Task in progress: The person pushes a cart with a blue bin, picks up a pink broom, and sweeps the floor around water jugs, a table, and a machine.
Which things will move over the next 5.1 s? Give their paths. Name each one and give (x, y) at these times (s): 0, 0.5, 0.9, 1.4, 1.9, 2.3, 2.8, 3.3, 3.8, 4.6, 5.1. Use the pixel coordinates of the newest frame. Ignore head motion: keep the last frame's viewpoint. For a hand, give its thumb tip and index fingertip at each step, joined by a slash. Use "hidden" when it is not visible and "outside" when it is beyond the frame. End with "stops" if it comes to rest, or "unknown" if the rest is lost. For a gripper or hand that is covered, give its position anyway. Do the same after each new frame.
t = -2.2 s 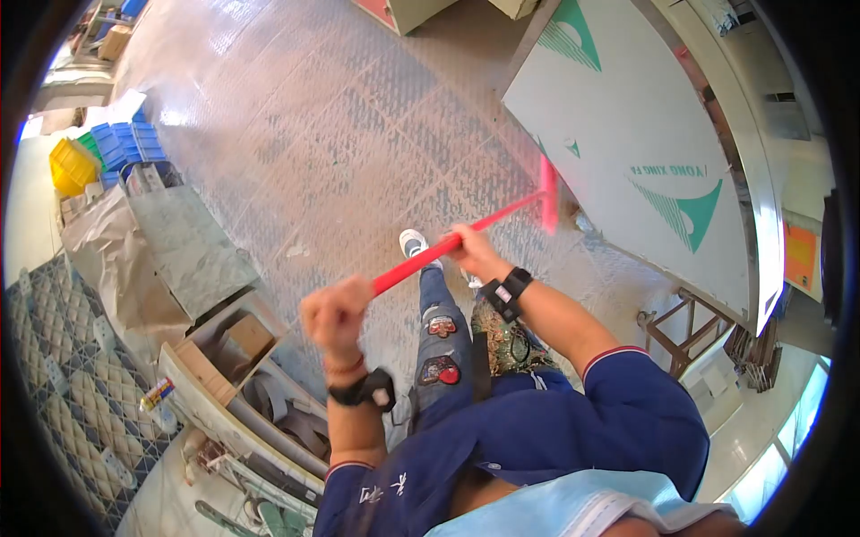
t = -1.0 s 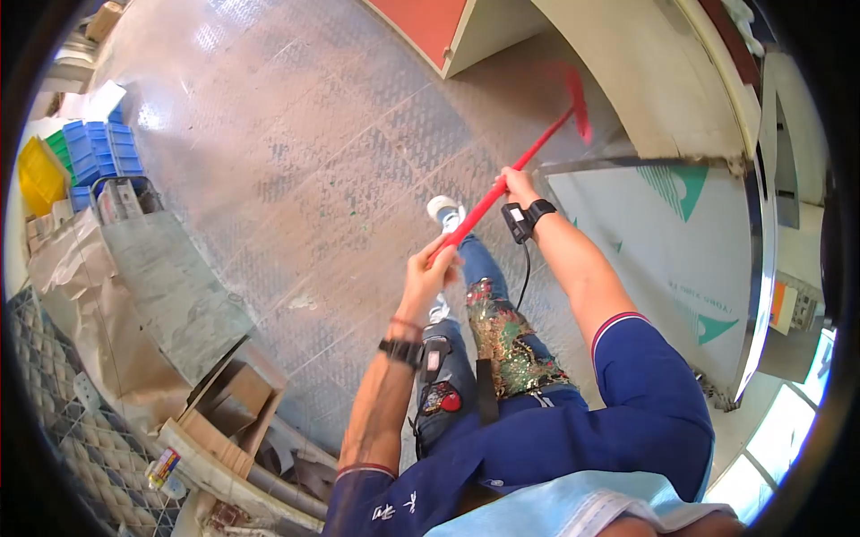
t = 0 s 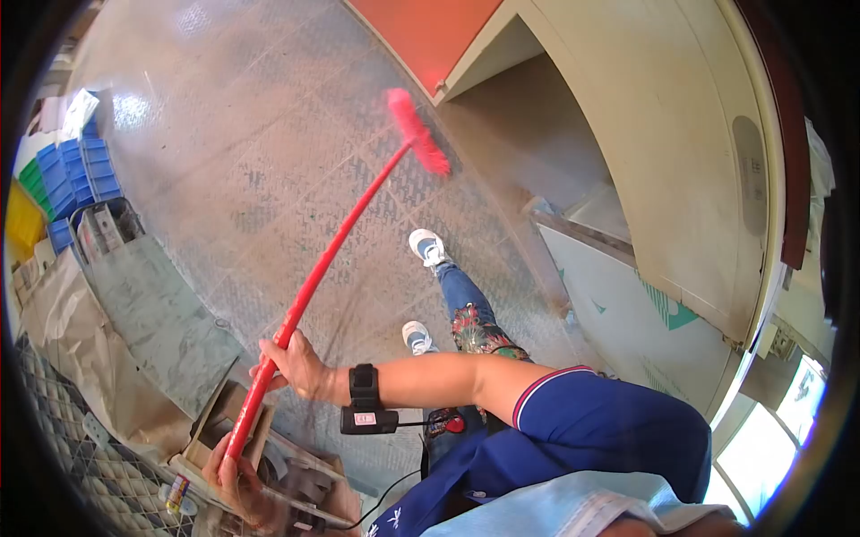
pink broom with red handle: (349, 222) (546, 165) (544, 121) (442, 198) (421, 295) (569, 245) (402, 288) (309, 455) (310, 268) outside hidden
left hand: (225, 451)/(230, 434) (491, 207)/(494, 201) (520, 177)/(521, 175) (396, 364)/(398, 356) (347, 485)/(350, 475) (491, 312)/(488, 309) (277, 456)/(283, 454) outside (172, 466)/(145, 446) unknown
right hand: (269, 335)/(272, 345) (527, 175)/(522, 178) (536, 139)/(534, 148) (406, 288)/(408, 294) (357, 412)/(359, 414) (514, 247)/(508, 247) (297, 348)/(288, 350) (263, 431)/(268, 439) (296, 255)/(297, 259) unknown

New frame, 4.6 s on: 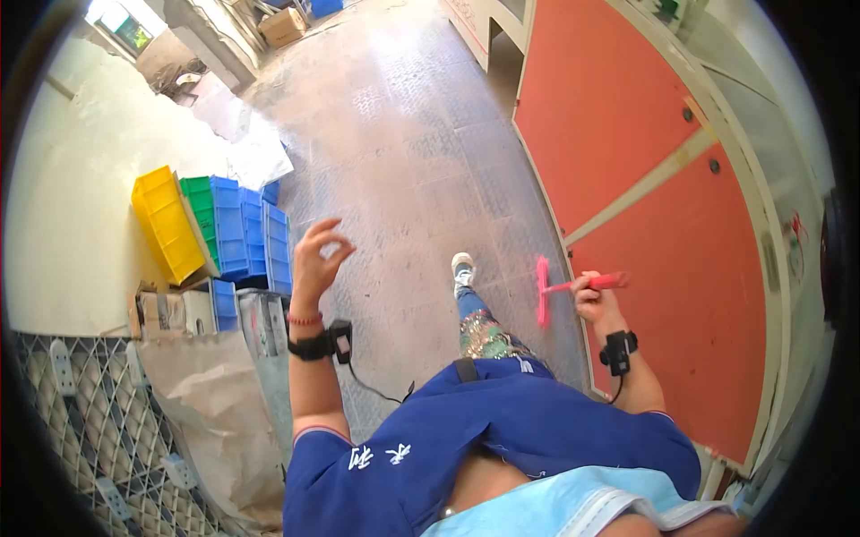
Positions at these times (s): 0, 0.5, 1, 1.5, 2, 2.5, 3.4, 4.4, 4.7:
pink broom with red handle: (572, 285) (543, 153) (504, 88) (473, 45) (448, 16) (454, 27) (462, 43) (408, 58) (404, 51)
left hand: (349, 251)/(343, 245) (304, 69)/(303, 65) outside outside unknown
right hand: (589, 272)/(595, 279) (557, 140)/(563, 145) (529, 70)/(532, 72) (516, 42)/(515, 44) (430, 15)/(430, 15) unknown

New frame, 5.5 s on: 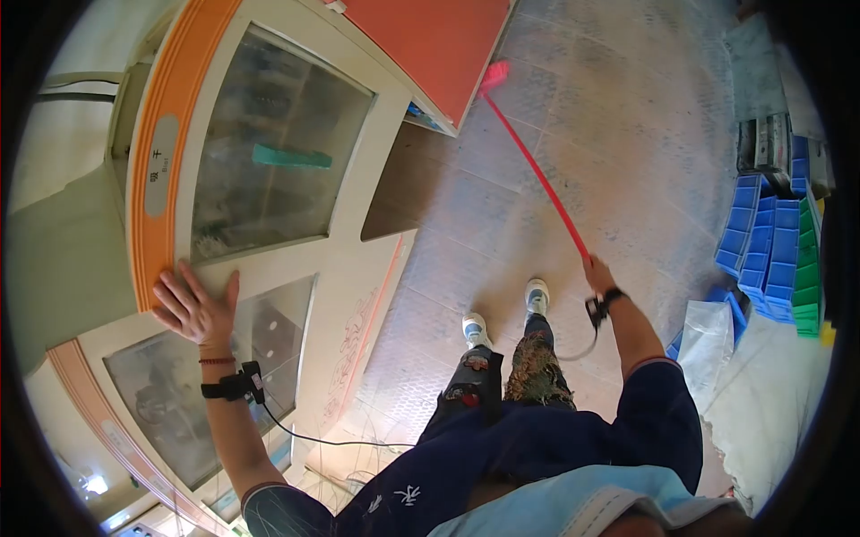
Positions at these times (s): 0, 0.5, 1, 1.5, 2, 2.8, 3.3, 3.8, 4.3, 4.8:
pink broom with red handle: (532, 164) (568, 295) (402, 217) (517, 256) (501, 247) (560, 376) (565, 251) (586, 385) (633, 227) (604, 69)
right hand: (585, 258)/(587, 259) (648, 421)/(650, 415) (446, 229)/(453, 229) (639, 313)/(645, 309) (607, 323)/(610, 319) (583, 495)/(579, 501) (579, 338)/(576, 348) (568, 493)/(562, 499) (670, 375)/(667, 380) (722, 106)/(715, 105)

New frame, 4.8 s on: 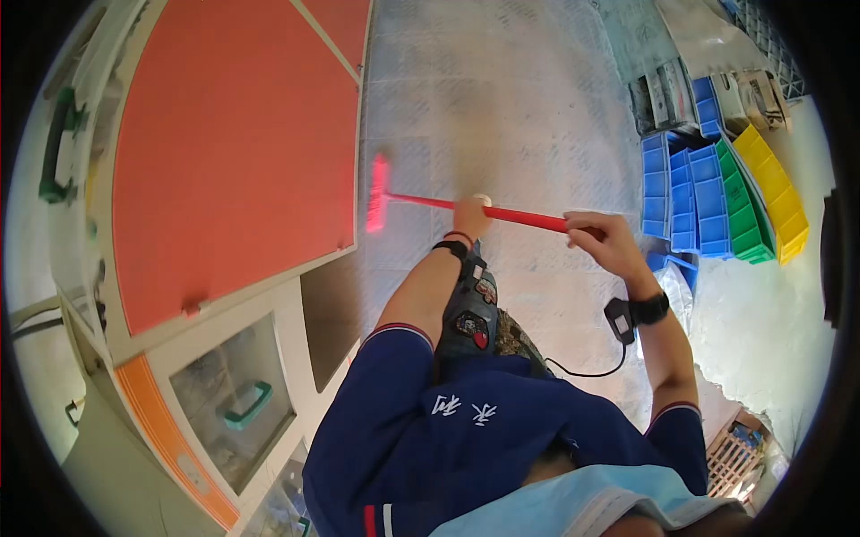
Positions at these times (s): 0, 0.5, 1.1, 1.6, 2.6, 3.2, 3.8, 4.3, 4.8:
pink broom with red handle: (449, 205) (533, 72) (516, 57) (524, 21) outside outside outside outside outside
left hand: (503, 210)/(490, 211) (585, 100)/(572, 108) (560, 95)/(548, 98) (565, 63)/(562, 65) outside outside outside outside outside
right hand: (578, 231)/(572, 227) (689, 59)/(682, 61) (634, 45)/(632, 57) outside/(663, 5) outside outside unknown

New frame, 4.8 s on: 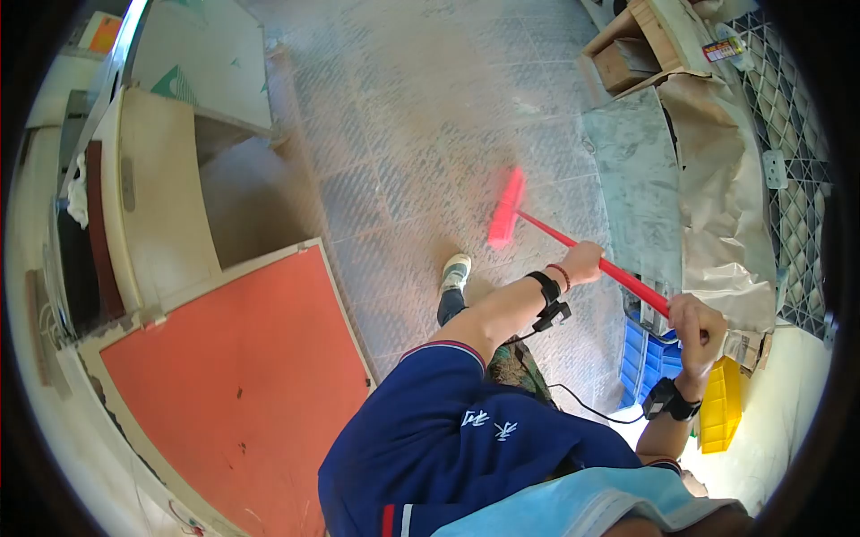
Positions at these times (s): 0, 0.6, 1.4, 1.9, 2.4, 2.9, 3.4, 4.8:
pink broom with red handle: (564, 240) (451, 134) (657, 262) (464, 30) (583, 14) outside outside outside
left hand: (599, 266)/(593, 263) (460, 163)/(458, 159) (646, 305)/(642, 302) (477, 76)/(474, 74) (610, 76)/(609, 77) outside outside outside
right hand: (691, 308)/(686, 332) (552, 197)/(547, 202) (753, 364)/(738, 376) (572, 51)/(571, 57) outside outside outside outside

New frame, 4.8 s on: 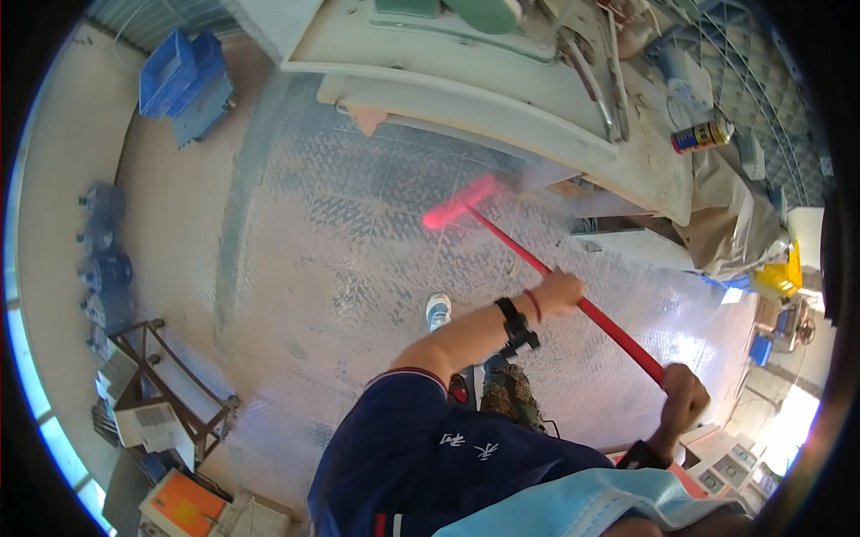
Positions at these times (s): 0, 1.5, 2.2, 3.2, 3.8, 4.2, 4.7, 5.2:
pink broom with red handle: (532, 260) (441, 322) (661, 360) (656, 353) (666, 354) (697, 381) (688, 359) (725, 354)
left hand: (567, 299)/(565, 296) (441, 324)/(437, 323) (653, 381)/(653, 375) (642, 379)/(641, 376) (643, 368)/(642, 365) (679, 399)/(677, 397) (668, 367)/(666, 363) (709, 370)/(708, 369)
right hand: (686, 372)/(668, 391) (535, 365)/(542, 369) (707, 431)/(707, 440) (710, 428)/(700, 438) (698, 410)/(692, 417) (714, 446)/(707, 451) (722, 392)/(717, 399) (745, 401)/(741, 405)

